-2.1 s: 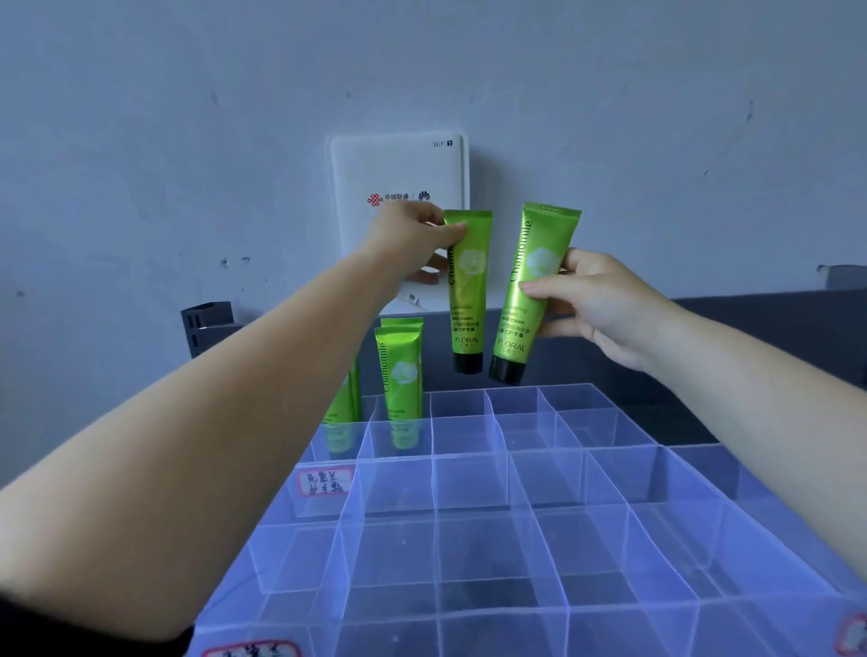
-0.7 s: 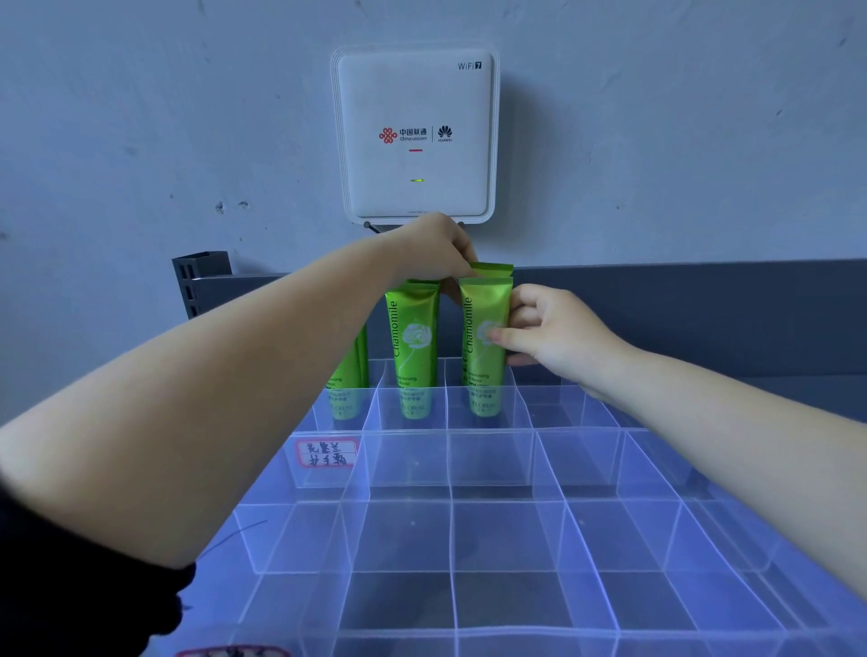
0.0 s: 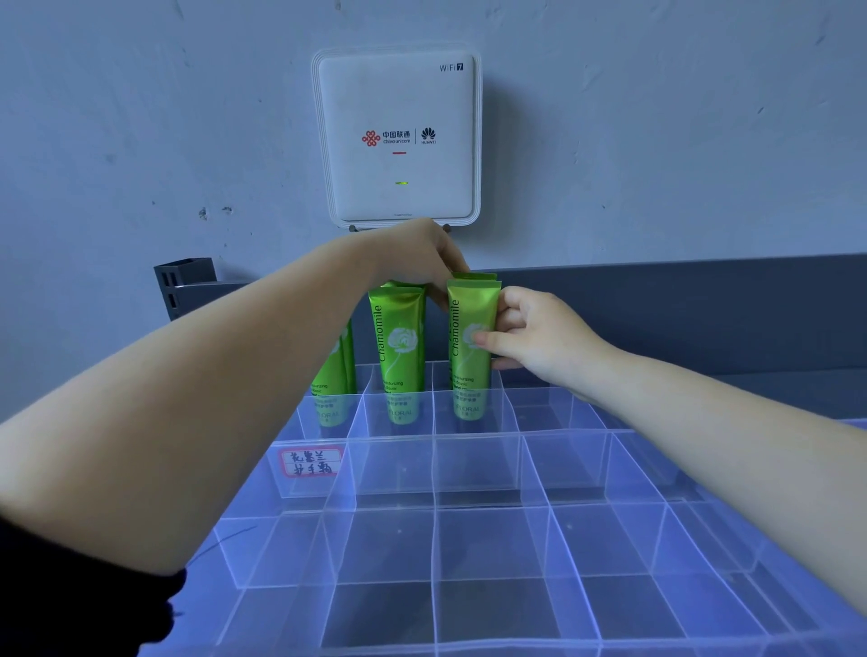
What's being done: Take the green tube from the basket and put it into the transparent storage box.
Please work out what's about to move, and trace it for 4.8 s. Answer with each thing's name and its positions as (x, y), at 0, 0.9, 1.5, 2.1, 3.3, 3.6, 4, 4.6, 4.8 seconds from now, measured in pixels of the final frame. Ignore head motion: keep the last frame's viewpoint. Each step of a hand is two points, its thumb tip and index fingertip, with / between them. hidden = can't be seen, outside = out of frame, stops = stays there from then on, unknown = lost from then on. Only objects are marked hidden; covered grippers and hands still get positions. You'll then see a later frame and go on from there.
green tube with black cap: (471, 352) (477, 333) stops
left hand: (455, 298)/(470, 293) (458, 213)/(465, 219) (716, 286)/(705, 285) unknown
right hand: (466, 336)/(470, 320) (515, 244)/(524, 239) (852, 299)/(838, 293) unknown

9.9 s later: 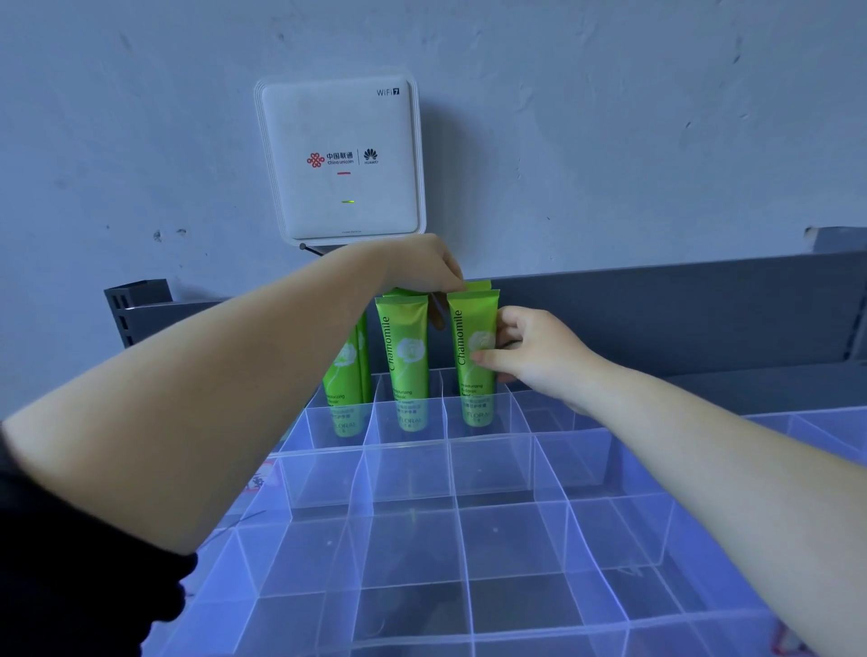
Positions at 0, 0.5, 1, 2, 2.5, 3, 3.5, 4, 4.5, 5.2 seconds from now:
left hand: (456, 293)/(460, 308) (452, 226)/(457, 230) (482, 252)/(487, 235) unknown
right hand: (465, 355)/(466, 337) (516, 251)/(520, 258) (596, 220)/(585, 223) unknown

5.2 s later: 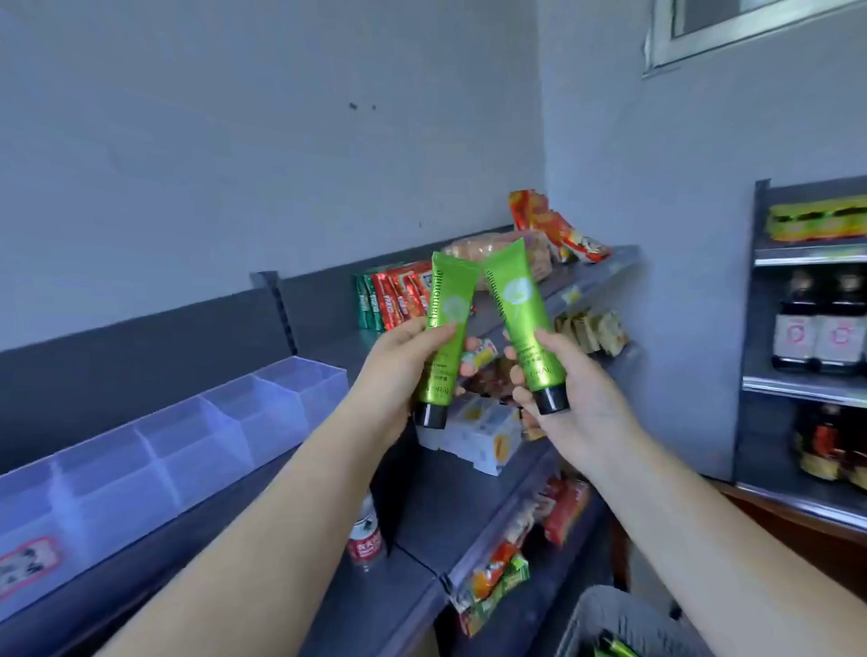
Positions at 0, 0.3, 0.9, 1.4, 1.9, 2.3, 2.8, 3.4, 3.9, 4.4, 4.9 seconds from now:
green tube with black cap: (446, 336) (190, 304) outside outside outside outside outside outside outside hidden hidden
green tube with black cap: (526, 322) (281, 294) outside outside outside outside outside outside outside outside hidden
left hand: (453, 327)/(466, 328) (200, 282)/(213, 287) outside outside outside outside outside outside outside outside outside
right hand: (525, 331)/(512, 337) (297, 289)/(271, 292) outside outside outside outside outside outside outside outside (60, 334)/(71, 330)

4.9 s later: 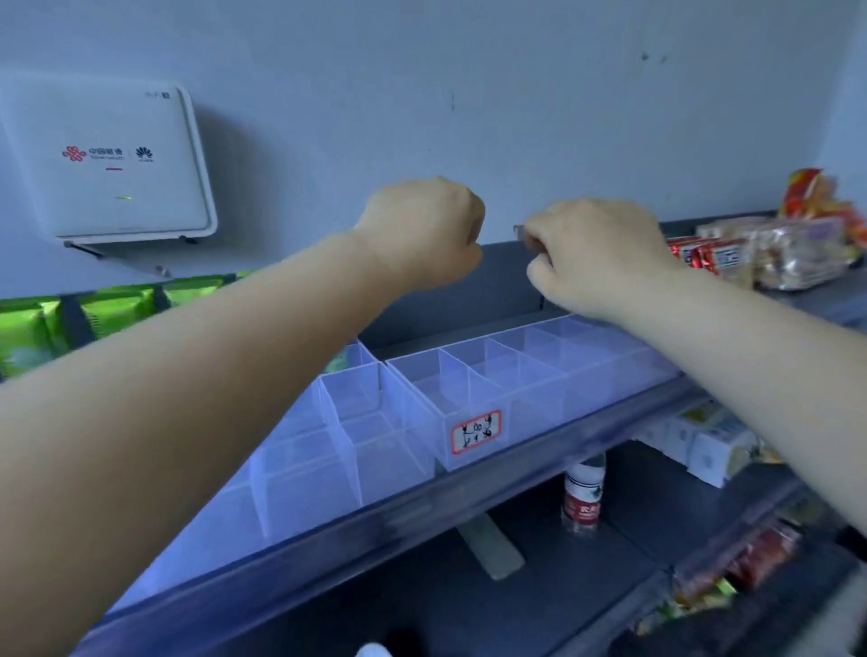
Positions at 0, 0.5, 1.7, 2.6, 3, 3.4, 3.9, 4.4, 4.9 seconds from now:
green tube with black cap: hidden hidden outside outside outside outside outside (781, 263) (280, 201)
green tube with black cap: hidden hidden outside outside outside outside outside outside (405, 192)
left hand: (466, 231)/(467, 234) (842, 386)/(823, 372) outside outside outside outside outside (762, 280)/(739, 252) (290, 222)/(265, 188)
right hand: (539, 243)/(537, 241) outside outside outside outside outside outside (848, 305)/(856, 265) (376, 233)/(381, 198)

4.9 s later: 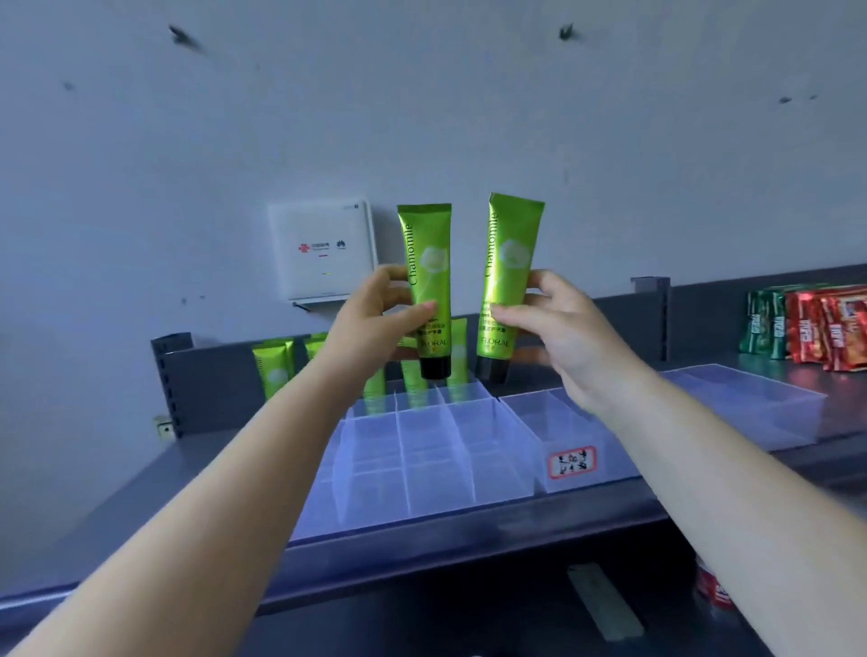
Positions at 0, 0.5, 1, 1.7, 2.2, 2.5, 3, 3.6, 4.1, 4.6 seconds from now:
green tube with black cap: (429, 289) (234, 319) (241, 362) (261, 391) (256, 395) (255, 394) (254, 394) hidden hidden hidden
green tube with black cap: (505, 286) (289, 321) (263, 351) (265, 386) (259, 395) (256, 397) (243, 396) (260, 407) (260, 407) hidden
left hand: (434, 300)/(420, 278) (242, 328)/(240, 312) (255, 372)/(248, 358) (269, 392)/(271, 383) (268, 396)/(270, 385) (264, 389)/(272, 385) (251, 383)/(257, 382) (290, 291)/(303, 281) (685, 393)/(689, 378) outside
right hand: (488, 307)/(492, 284) (281, 333)/(285, 315) (254, 362)/(263, 340) (267, 392)/(267, 375) (264, 411)/(262, 389) (261, 414)/(268, 396) (259, 397)/(268, 384) (380, 294)/(373, 299) (760, 404)/(763, 395) outside

